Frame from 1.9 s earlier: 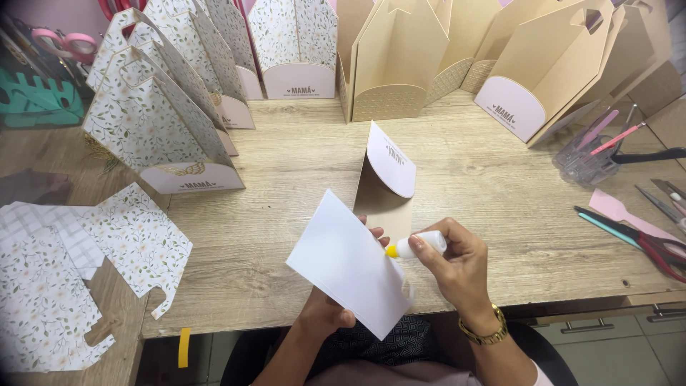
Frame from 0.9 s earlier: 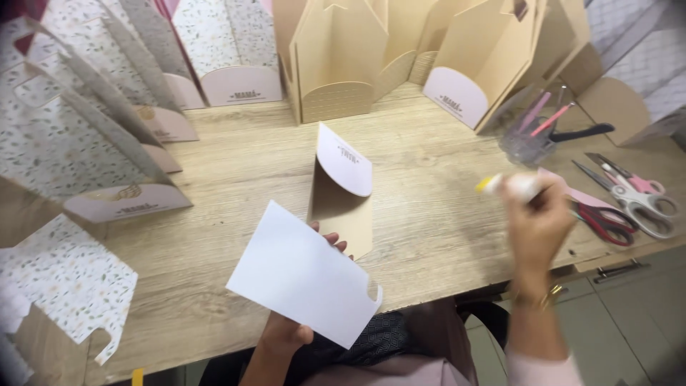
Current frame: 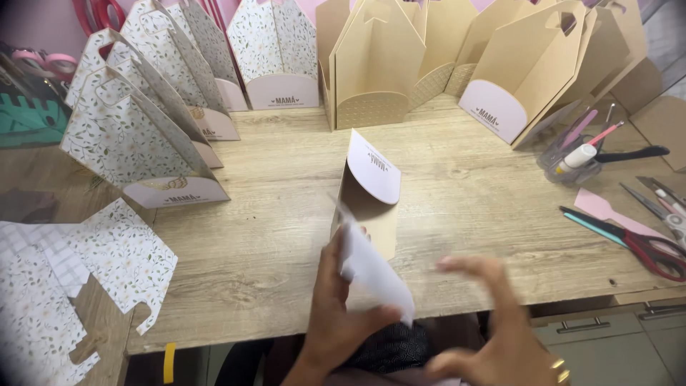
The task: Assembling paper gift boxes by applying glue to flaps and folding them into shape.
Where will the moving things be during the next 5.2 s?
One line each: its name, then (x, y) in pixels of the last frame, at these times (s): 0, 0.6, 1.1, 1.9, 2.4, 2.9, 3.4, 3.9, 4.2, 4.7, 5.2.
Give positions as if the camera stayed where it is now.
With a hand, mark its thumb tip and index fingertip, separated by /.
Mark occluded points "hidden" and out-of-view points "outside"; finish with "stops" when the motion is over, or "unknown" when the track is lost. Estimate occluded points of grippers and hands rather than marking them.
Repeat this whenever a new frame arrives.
floral paper panel with white back: (373, 268) (426, 237) (402, 283) (383, 242) (385, 243) (382, 243) (386, 237) (379, 234) (373, 228) stops
kraft gift box piece with pink MAMÁ label: (370, 196) (370, 196) (362, 199) (356, 193) (352, 192) (352, 192) (350, 193) (350, 194) (347, 193) stops
left hand: (402, 320)/(346, 226) (381, 307)/(326, 245) (342, 273)/(326, 228) (355, 273)/(337, 234) (362, 277)/(341, 234) (360, 273)/(341, 234) (362, 276)/(341, 235) (364, 278)/(342, 235) (362, 278)/(341, 234) (360, 276)/(338, 234) (358, 272)/(335, 235)
right hand: (427, 348)/(449, 263) (432, 277)/(478, 220) (421, 295)/(427, 252) (397, 253)/(412, 213) (394, 240)/(412, 209) (395, 244)/(409, 207) (394, 234)/(412, 202) (385, 225)/(404, 196) (377, 217)/(397, 189) (374, 214)/(393, 185) (373, 214)/(391, 184)

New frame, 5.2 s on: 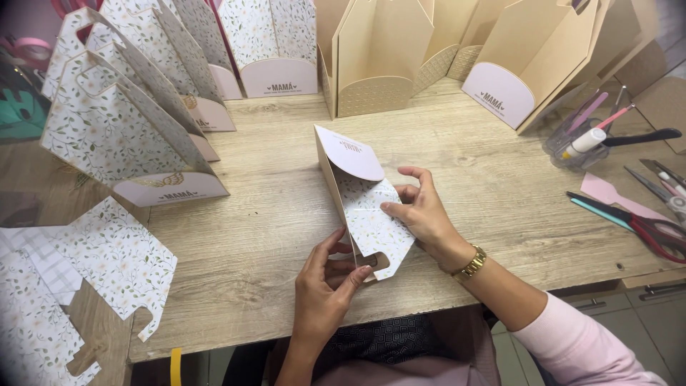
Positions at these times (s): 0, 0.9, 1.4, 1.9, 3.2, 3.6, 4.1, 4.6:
floral paper panel with white back: (377, 220) (372, 223) (373, 218) (373, 215) (365, 217) stops
kraft gift box piece with pink MAMÁ label: (352, 183) (345, 184) (346, 181) (352, 183) (357, 184) (358, 185) (357, 185) (369, 189)
left hand: (370, 269)/(344, 229) (368, 267)/(344, 228) (366, 265)/(341, 229) (368, 267)/(341, 228) (356, 276)/(323, 227) (352, 269)/(324, 225) (350, 270)/(323, 226) (355, 281)/(317, 236)
right hand: (383, 205)/(400, 173) (374, 201)/(394, 172) (378, 200)/(395, 171) (378, 199)/(399, 172) (402, 235)/(395, 214) (394, 235)/(383, 221) stops

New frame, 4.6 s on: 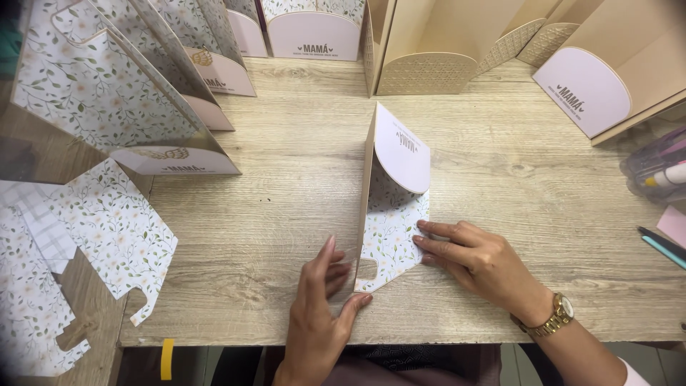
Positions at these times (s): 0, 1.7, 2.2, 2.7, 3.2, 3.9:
floral paper panel with white back: (392, 231) (402, 244) stops
left hand: (369, 300)/(333, 246) (375, 337)/(371, 324) (366, 343)/(363, 307) outside/(371, 362) (324, 383)/(307, 336) (399, 336)/(376, 289)

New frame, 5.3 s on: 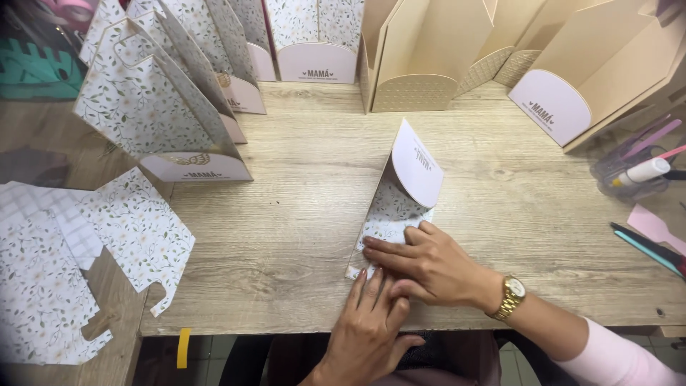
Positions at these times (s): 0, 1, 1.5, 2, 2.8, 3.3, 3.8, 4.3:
floral paper panel with white back: (393, 222) (393, 222) (393, 222) (393, 222) (393, 222) (393, 222) (393, 222) (387, 240)
left hand: (424, 339)/(405, 295) (428, 341)/(400, 290) (389, 302)/(394, 284) (395, 249)/(389, 214) (407, 208)/(407, 216) (406, 212)/(417, 218) (402, 238)/(432, 224) (337, 290)/(331, 287)
right hand: (392, 295)/(366, 250) (403, 262)/(388, 232) (419, 292)/(411, 279) (388, 319)/(386, 260) (389, 322)/(385, 259) (388, 320)/(386, 259) (386, 321)/(389, 260) (408, 256)/(403, 228)

